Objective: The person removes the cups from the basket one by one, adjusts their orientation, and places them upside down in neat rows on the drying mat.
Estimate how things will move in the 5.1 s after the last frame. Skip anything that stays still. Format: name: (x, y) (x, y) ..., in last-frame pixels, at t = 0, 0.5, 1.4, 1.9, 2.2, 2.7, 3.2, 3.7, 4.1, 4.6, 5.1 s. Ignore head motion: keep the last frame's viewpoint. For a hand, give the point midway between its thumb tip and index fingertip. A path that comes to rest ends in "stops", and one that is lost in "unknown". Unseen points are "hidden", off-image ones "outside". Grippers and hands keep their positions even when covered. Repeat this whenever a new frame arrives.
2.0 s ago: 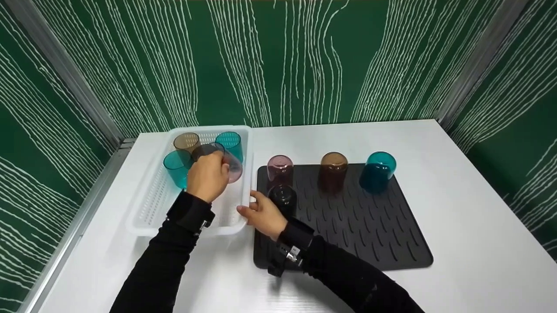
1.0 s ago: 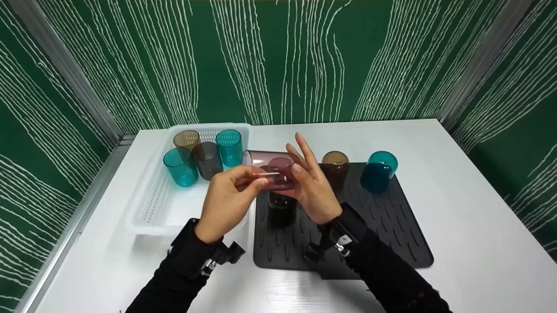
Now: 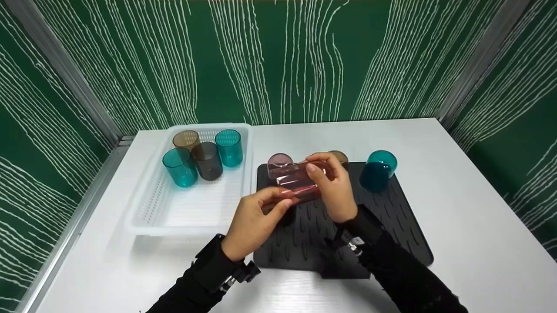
translucent pink cup: (301, 182) (332, 174) (337, 202) stops
left hand: (304, 197) (301, 219) (297, 258) (295, 258) (295, 259) (300, 253) (276, 185) (231, 149) (214, 146) (201, 166) (193, 168)
right hand: (318, 161) (342, 158) (337, 190) (336, 191) (333, 188) (331, 173) (291, 174) (257, 192) (257, 197) stops

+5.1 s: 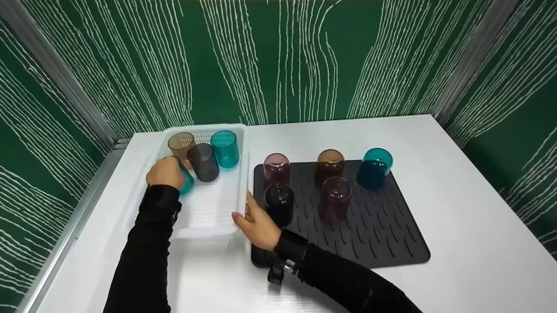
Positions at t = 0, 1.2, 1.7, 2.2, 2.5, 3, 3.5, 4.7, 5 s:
translucent teal cup: (178, 176) (206, 161) (258, 167) (281, 185) (287, 187) (311, 190) (372, 169) (382, 200) (381, 201)
left hand: (189, 170) (215, 154) (252, 169) (273, 189) (280, 193) (299, 208) (294, 233) (289, 253) (289, 253)
right hand: (253, 200) (259, 189) (287, 155) (297, 165) (304, 167) (328, 168) (390, 150) (384, 183) (382, 185)

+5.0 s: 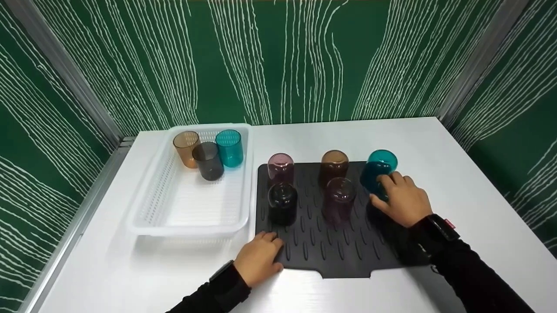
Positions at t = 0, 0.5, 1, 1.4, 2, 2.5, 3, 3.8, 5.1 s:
smoky gray cup: (208, 161) (208, 161) (208, 161) (208, 161) (208, 161) (209, 161) (209, 161) (209, 164) (260, 160)
left hand: (292, 253) (292, 253) (293, 253) (295, 221) (257, 151) (232, 143) (221, 159) (220, 162) (261, 164)
right hand: (387, 186) (386, 185) (373, 169) (334, 162) (274, 179) (259, 196) (254, 200) (254, 200) (303, 156)

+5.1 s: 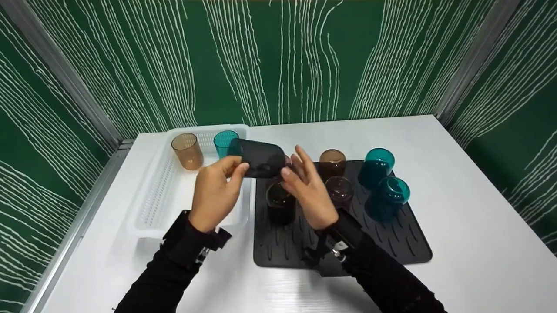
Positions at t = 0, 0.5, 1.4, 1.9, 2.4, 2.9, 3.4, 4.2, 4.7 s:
smoky gray cup: (257, 159) (289, 179) (302, 185) (301, 192) (284, 227) (279, 234) stops
left hand: (258, 163) (283, 181) (295, 198) (293, 228) (278, 245) (276, 246) (277, 248) (276, 241) (249, 159)
right hand: (300, 155) (312, 158) (320, 166) (316, 175) (288, 211) (277, 228) (277, 230) (270, 213) (263, 173)

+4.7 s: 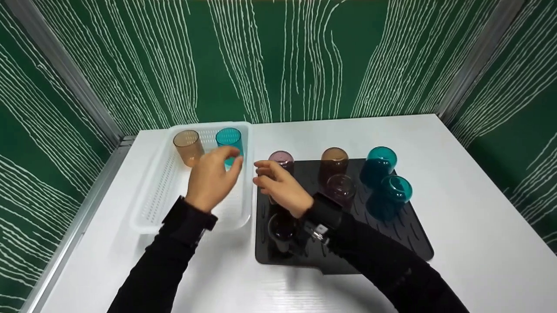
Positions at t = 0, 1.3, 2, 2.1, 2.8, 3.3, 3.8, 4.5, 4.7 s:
translucent teal cup: (230, 145) (229, 146) (225, 156) (223, 158) (231, 144) (280, 156) (295, 172) (326, 183) (336, 189)
left hand: (252, 156) (240, 149) (237, 156) (237, 156) (244, 142) (281, 159) (295, 179) (300, 204) (289, 211)
right hand: (266, 170) (252, 187) (251, 185) (252, 185) (274, 149) (314, 132) (322, 151) (343, 162) (349, 171)

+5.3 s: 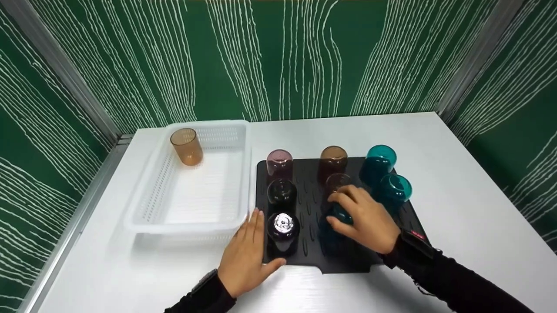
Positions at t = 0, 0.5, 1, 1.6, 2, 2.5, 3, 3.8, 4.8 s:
left hand: (285, 236) (285, 241) (285, 244) (284, 245) (279, 248) (246, 181) (225, 140) (209, 152) (206, 156)
right hand: (341, 207) (341, 217) (340, 219) (338, 212) (320, 186) (273, 167) (252, 175) (258, 180) (257, 179)

